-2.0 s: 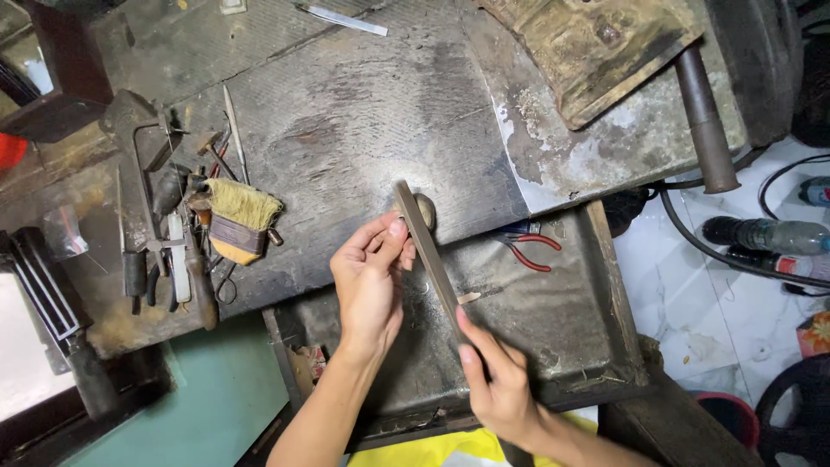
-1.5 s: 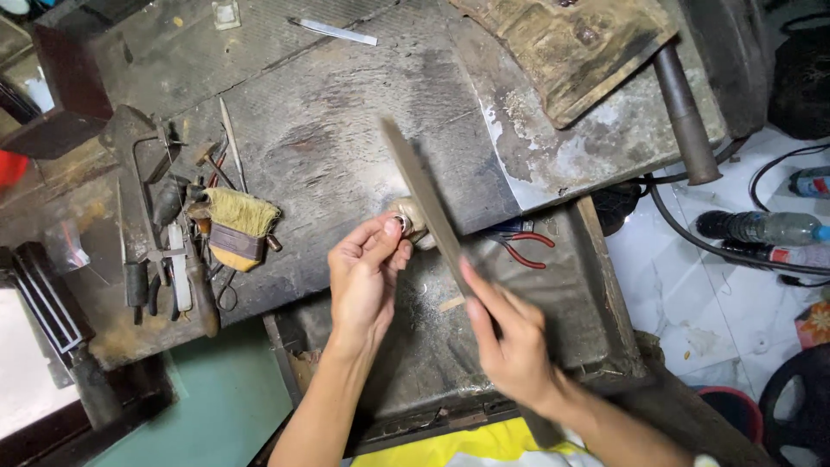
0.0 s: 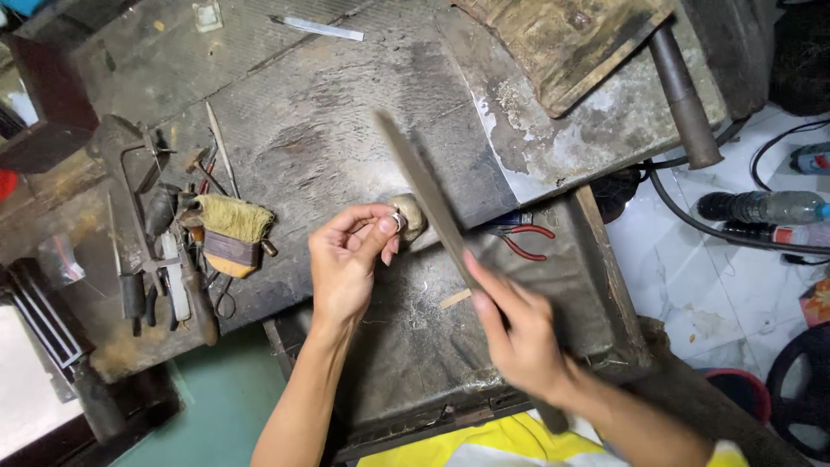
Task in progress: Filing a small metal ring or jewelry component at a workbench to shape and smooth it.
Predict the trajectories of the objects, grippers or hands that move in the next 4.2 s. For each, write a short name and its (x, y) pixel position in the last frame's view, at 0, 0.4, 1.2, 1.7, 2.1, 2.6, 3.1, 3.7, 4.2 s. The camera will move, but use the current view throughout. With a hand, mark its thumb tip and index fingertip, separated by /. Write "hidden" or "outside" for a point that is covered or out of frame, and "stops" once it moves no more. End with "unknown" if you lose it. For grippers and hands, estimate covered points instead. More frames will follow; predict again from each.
long flat metal file: (447, 231) (425, 237) (416, 225) (466, 302) (407, 208) (433, 253) (461, 305) (454, 265) (404, 207)
right hand: (481, 295)/(466, 257) (459, 296)/(443, 262) (450, 277)/(435, 235) (501, 359)/(491, 325) (445, 258)/(419, 218) (458, 306)/(451, 267) (492, 361)/(484, 328) (476, 329)/(478, 290) (439, 262)/(425, 221)

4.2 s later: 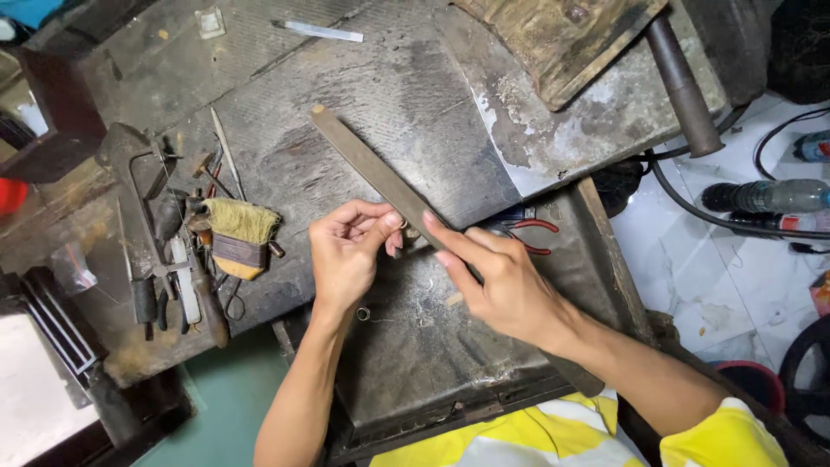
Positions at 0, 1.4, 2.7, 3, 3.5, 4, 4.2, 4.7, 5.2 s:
long flat metal file: (407, 202) (415, 208) (454, 260) (426, 214) (463, 298) (445, 221) (471, 304) (456, 227) (411, 217)
left hand: (398, 215)/(393, 216) (399, 220)/(387, 221) (401, 219)/(377, 229) (401, 224)/(398, 210) (396, 222)/(394, 214) stops
right hand: (443, 256)/(428, 216) (451, 258)/(433, 215) (482, 314)/(474, 276) (463, 266)/(448, 224) (494, 351)/(484, 319) (481, 281)/(465, 244) (504, 358)/(493, 324) (489, 293)/(481, 249) (449, 266)/(426, 229)

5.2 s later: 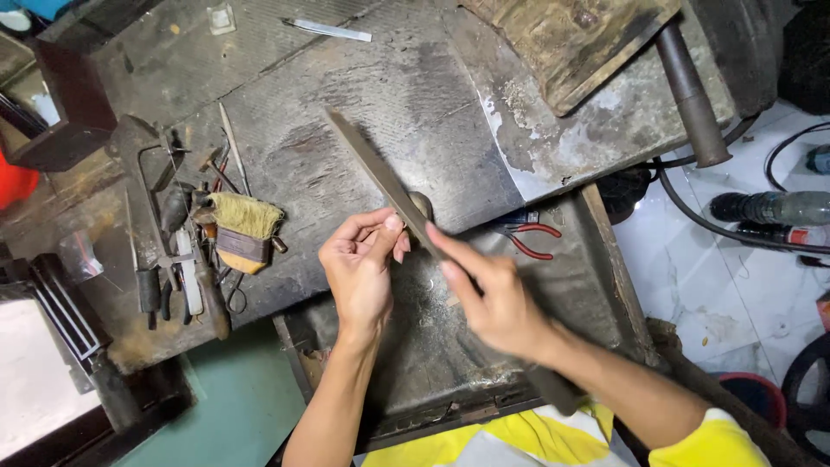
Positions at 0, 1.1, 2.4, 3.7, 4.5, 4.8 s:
long flat metal file: (411, 215) (465, 297) (455, 244) (433, 223) (451, 221) (480, 259)
small silver ring: (401, 222) (400, 216) (403, 218) (405, 222) (398, 228) (391, 255)
left hand: (397, 219)/(393, 211) (396, 216)/(390, 221) (397, 219)/(386, 225) (396, 219)/(390, 224) (394, 229)/(392, 218) (392, 259)/(391, 240)
right hand: (447, 265)/(425, 227) (498, 360)/(489, 322) (490, 314)/(485, 273) (467, 277)/(453, 233) (480, 277)/(482, 236) (502, 303)/(510, 266)

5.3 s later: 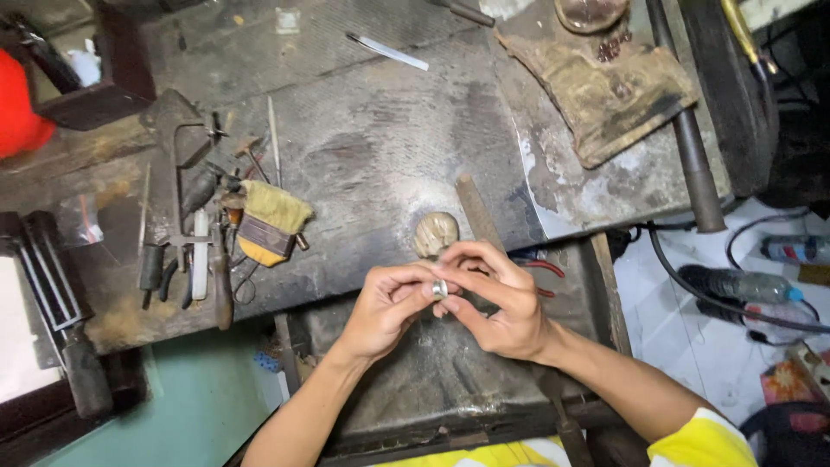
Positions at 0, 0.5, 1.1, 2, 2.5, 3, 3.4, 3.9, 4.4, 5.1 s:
long flat metal file: (488, 237) (488, 237) (488, 237) (488, 237) (488, 237) (488, 237) (488, 237) (488, 237) (513, 282) (502, 300)
small silver ring: (440, 288) (455, 279) (452, 280) (445, 284) (448, 284) (450, 280) (451, 280) (452, 279) (427, 257) (436, 240)
left hand: (441, 284)/(450, 286) (447, 289)/(444, 272) (445, 288)/(446, 270) (441, 281)/(444, 273) (442, 282)/(446, 271) (449, 288)/(452, 268) (451, 290)/(452, 268) (450, 287)/(449, 268) (434, 270)/(425, 252) (441, 252)/(433, 235)
right hand: (443, 294)/(435, 268) (456, 284)/(455, 267) (453, 283)/(452, 266) (457, 284)/(455, 282) (455, 283)/(453, 283) (458, 283)/(456, 283) (458, 284)/(456, 284) (460, 282)/(456, 281) (510, 305)/(520, 273) (521, 369)/(517, 332)

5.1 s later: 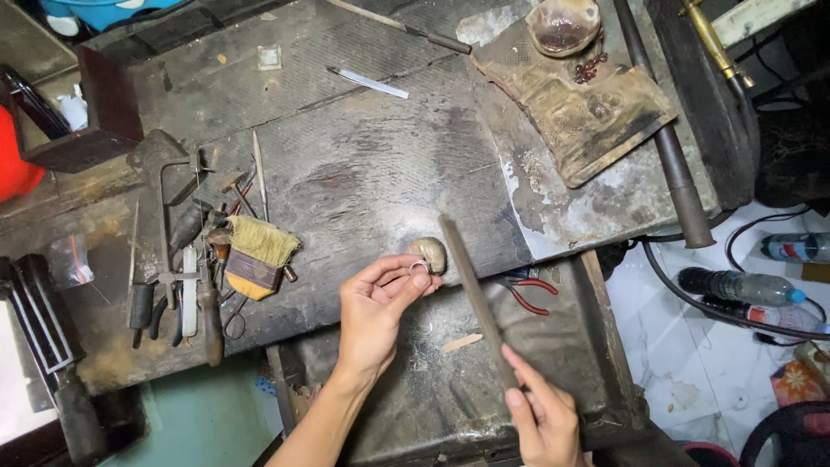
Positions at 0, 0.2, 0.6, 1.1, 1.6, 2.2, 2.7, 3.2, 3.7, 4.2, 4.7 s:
long flat metal file: (489, 327) (483, 353) (462, 331) (450, 268) (460, 312) (480, 362) (468, 287) (459, 294) (481, 354) (474, 292) (442, 278)
right hand: (514, 394)/(509, 355) (510, 411)/(504, 377) (485, 389)/(479, 351) (472, 323)/(466, 281) (481, 368)/(478, 329) (502, 418)/(497, 387) (487, 348)/(487, 309) (482, 351)/(479, 314) (504, 410)/(497, 381) (493, 358)/(488, 319) (461, 336)/(457, 296)

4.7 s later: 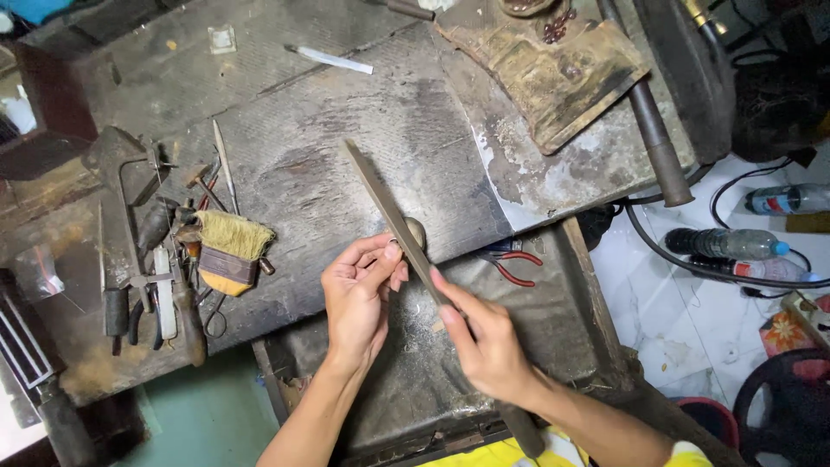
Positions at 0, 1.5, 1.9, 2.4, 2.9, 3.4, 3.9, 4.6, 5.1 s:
long flat metal file: (416, 256) (415, 247) (462, 341) (431, 249) (425, 264) (458, 334) (440, 252) (427, 251) (443, 277)
right hand: (442, 314)/(437, 273) (449, 301)/(435, 263) (490, 396)/(481, 365) (464, 308)/(453, 266) (458, 322)/(449, 281) (481, 388)/(475, 357) (466, 314)/(462, 274) (461, 303)/(449, 264) (471, 332)/(466, 292)

